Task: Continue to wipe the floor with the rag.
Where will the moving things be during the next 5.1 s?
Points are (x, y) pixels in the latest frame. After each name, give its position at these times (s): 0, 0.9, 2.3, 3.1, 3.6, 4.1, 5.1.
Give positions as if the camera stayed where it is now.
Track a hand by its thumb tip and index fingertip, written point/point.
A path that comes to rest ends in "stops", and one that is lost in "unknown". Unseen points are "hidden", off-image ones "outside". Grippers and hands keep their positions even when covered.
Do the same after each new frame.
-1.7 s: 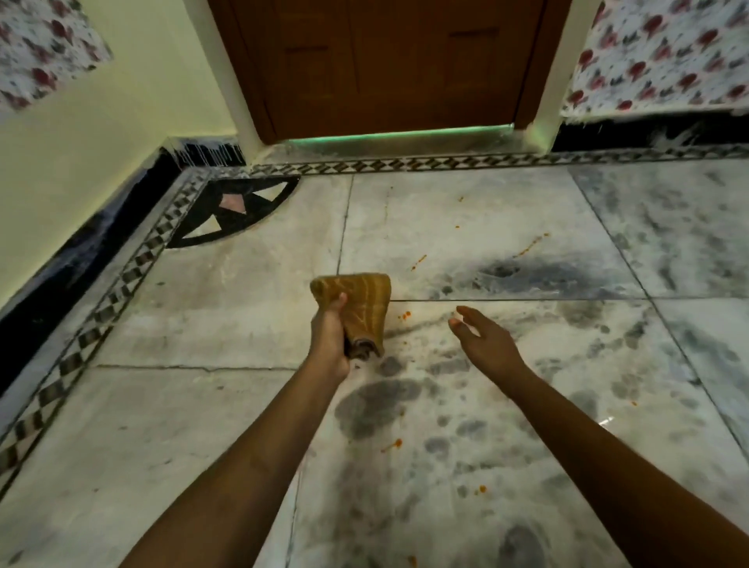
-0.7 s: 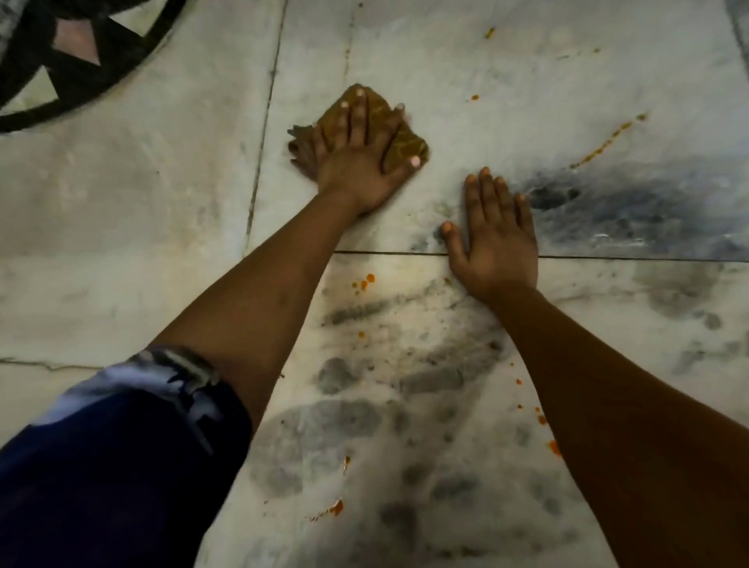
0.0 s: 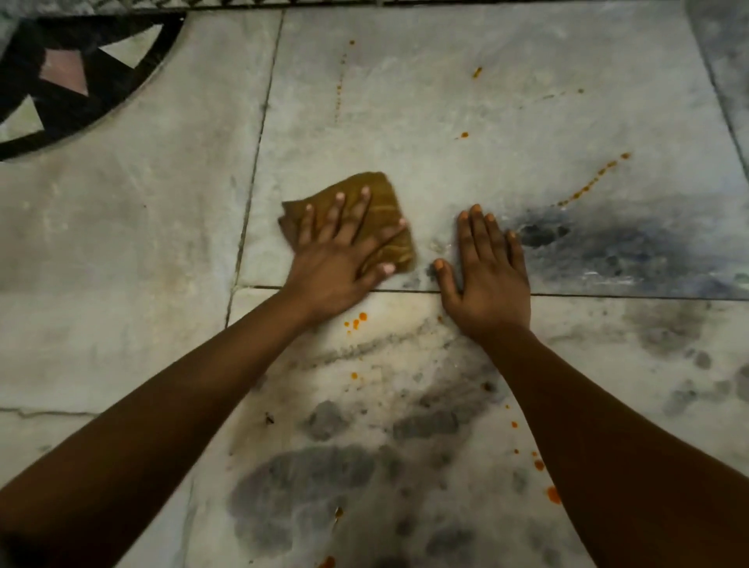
mustard yellow rag: (350, 224) (324, 155) (312, 81) (392, 82) (433, 107) (409, 138) (423, 92)
left hand: (393, 264)/(398, 214) (370, 178)/(358, 129) (349, 106)/(339, 61) (431, 105)/(422, 64) (480, 135)/(474, 92) (446, 156)/(447, 116) (459, 120)/(435, 65)
right hand: (440, 259)/(466, 214) (430, 210)/(473, 162) (428, 205)/(473, 170) (429, 202)/(478, 162) (430, 203)/(485, 162) (432, 207)/(482, 162) (585, 217)/(648, 187)

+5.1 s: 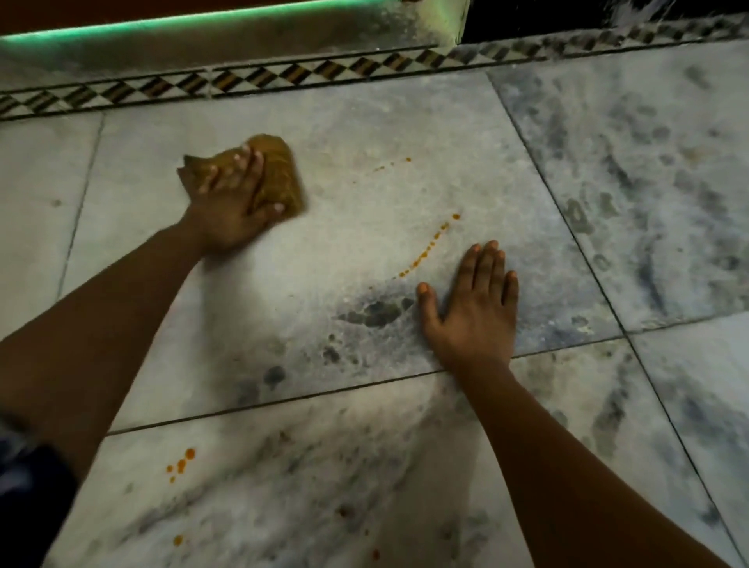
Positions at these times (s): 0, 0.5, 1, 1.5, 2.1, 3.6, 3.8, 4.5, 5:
mustard yellow rag: (247, 182) (298, 174) (343, 183) (337, 190) (378, 209) (349, 277) (358, 211) (358, 289) (264, 264)
left hand: (288, 204)/(259, 153) (325, 205)/(317, 152) (353, 212)/(358, 162) (347, 217)/(349, 162) (389, 244)/(399, 188) (362, 322)/(376, 263) (393, 241)/(393, 195) (389, 325)/(395, 268) (292, 289)/(297, 250)
right hand: (425, 285)/(480, 245) (426, 282)/(481, 242) (427, 283)/(479, 248) (426, 283)/(480, 243) (423, 283)/(482, 243) (471, 310)/(519, 269) (471, 308)/(520, 268) (471, 307)/(518, 267) (472, 314)/(518, 271)

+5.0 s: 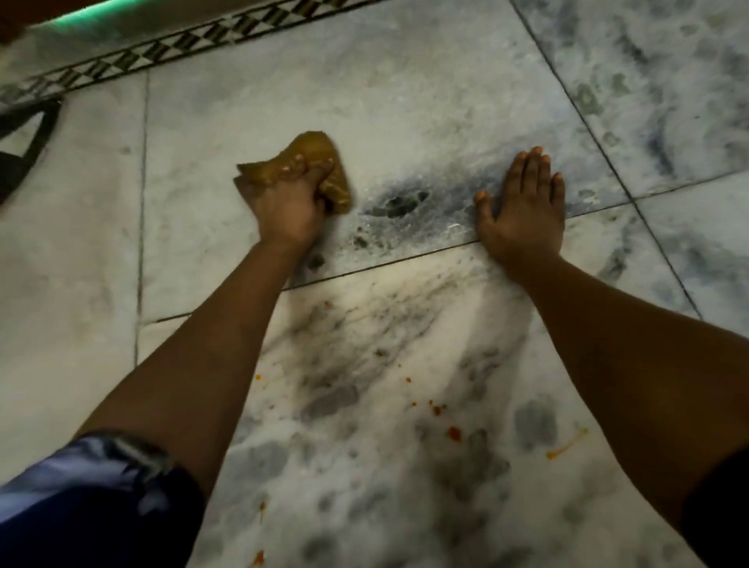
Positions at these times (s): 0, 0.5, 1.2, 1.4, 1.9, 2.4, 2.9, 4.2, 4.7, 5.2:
mustard yellow rag: (298, 173) (179, 276) (204, 394) (236, 327) (199, 334) (244, 325) (249, 313) (193, 473) (215, 525) outside
left hand: (324, 192)/(325, 161) (154, 297)/(183, 227) (230, 390)/(206, 346) (280, 328)/(254, 282) (254, 334)/(215, 288) (286, 324)/(265, 283) (299, 303)/(287, 271) (236, 509)/(235, 436) outside/(271, 482) outside/(305, 543)
right hand: (482, 196)/(526, 156) (430, 262)/(457, 218) (412, 377)/(434, 319) (411, 378)/(434, 320) (385, 430)/(429, 323) (384, 432)/(432, 325) (385, 430)/(432, 324) (327, 523)/(333, 426) (335, 519)/(342, 429) (335, 528)/(345, 434)

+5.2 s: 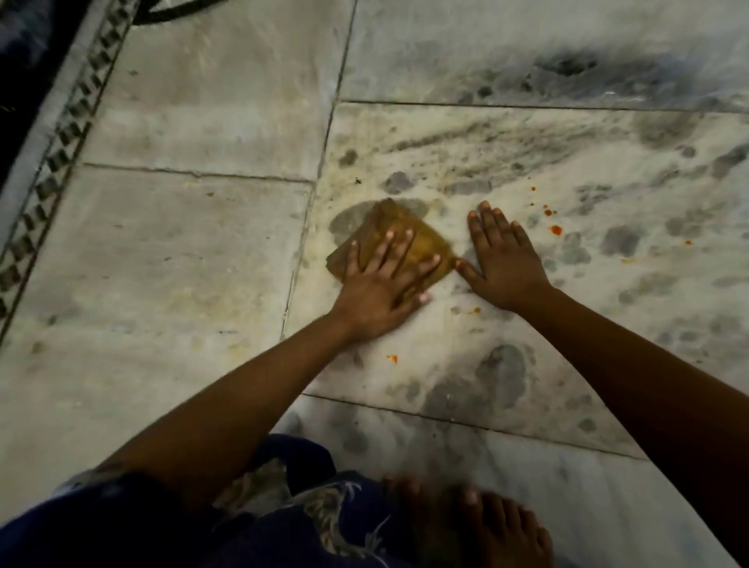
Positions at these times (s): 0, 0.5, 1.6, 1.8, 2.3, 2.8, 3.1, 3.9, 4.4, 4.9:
mustard yellow rag: (389, 248) (355, 164) (356, 284) (379, 279) (365, 262) (347, 263) (450, 301) (452, 226) (471, 213) (517, 235)
left hand: (427, 295)/(435, 253) (390, 189)/(392, 157) (375, 312)/(387, 277) (418, 314)/(422, 275) (406, 293)/(404, 251) (372, 293)/(374, 253) (469, 351)/(488, 319) (471, 258)/(480, 222) (489, 244)/(491, 207) (526, 279)/(538, 248)
right hand: (453, 257)/(473, 211) (456, 261)/(473, 213) (469, 291)/(483, 244) (473, 328)/(496, 278) (481, 348)/(504, 301) (481, 347)/(505, 300) (505, 332)/(537, 294) (611, 322)/(655, 289) (646, 277)/(695, 248) (645, 276)/(693, 248)

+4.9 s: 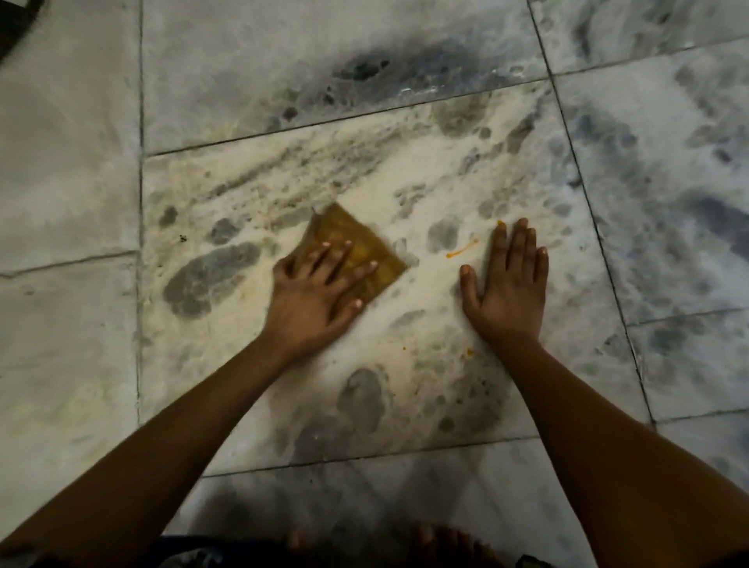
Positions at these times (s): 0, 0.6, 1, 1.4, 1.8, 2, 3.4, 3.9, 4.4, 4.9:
mustard yellow rag: (343, 258) (366, 274) (329, 162) (340, 250) (439, 243) (437, 232) (483, 138) (440, 220) (424, 292) (445, 354)
left hand: (361, 300)/(370, 263) (389, 303)/(399, 259) (375, 169)/(354, 134) (368, 265)/(366, 220) (483, 262)/(482, 221) (465, 245)/(476, 209) (528, 152)/(523, 120) (466, 244)/(478, 203) (440, 320)/(457, 283) (466, 400)/(483, 359)
right hand: (467, 265)/(505, 226) (468, 265)/(505, 223) (467, 265)/(504, 225) (468, 267)/(505, 232) (510, 268)/(553, 228) (511, 268)/(554, 228) (564, 296)/(621, 266) (567, 298)/(623, 265) (583, 376)/(625, 339) (584, 374)/(628, 336)

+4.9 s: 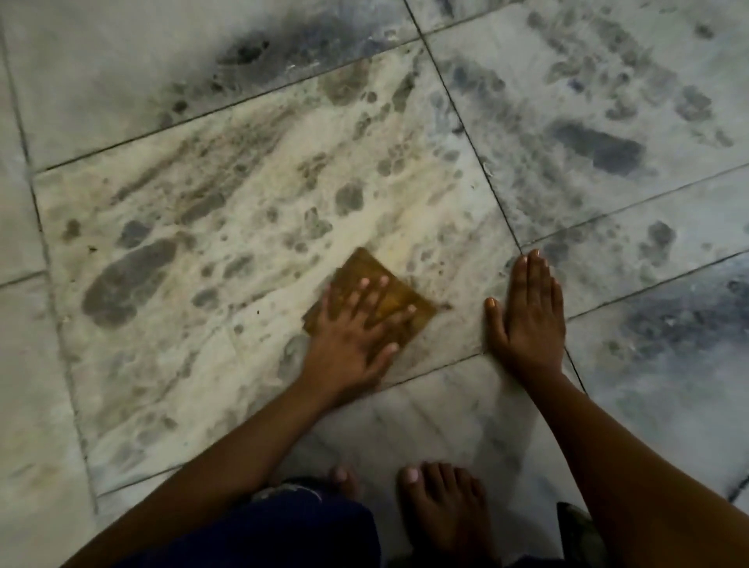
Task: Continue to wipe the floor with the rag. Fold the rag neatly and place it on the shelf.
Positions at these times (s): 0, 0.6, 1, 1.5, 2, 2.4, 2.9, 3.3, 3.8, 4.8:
mustard yellow rag: (370, 305) (322, 313) (231, 222) (246, 267) (305, 131) (263, 203) (230, 322) (259, 300) (233, 275) hidden
left hand: (395, 341)/(405, 302) (349, 346)/(350, 302) (282, 219)/(261, 189) (276, 290)/(266, 251) (353, 134)/(336, 110) (293, 219)/(284, 182) (281, 333)/(249, 292) (261, 305)/(247, 268) (212, 261)/(225, 234) unknown
right hand: (491, 296)/(524, 255) (423, 265)/(447, 222) (423, 264)/(447, 221) (422, 263)/(446, 220) (421, 264)/(443, 220) (422, 264)/(445, 221) (422, 266)/(446, 223) (407, 268)/(433, 221) (352, 259)/(365, 206) unknown

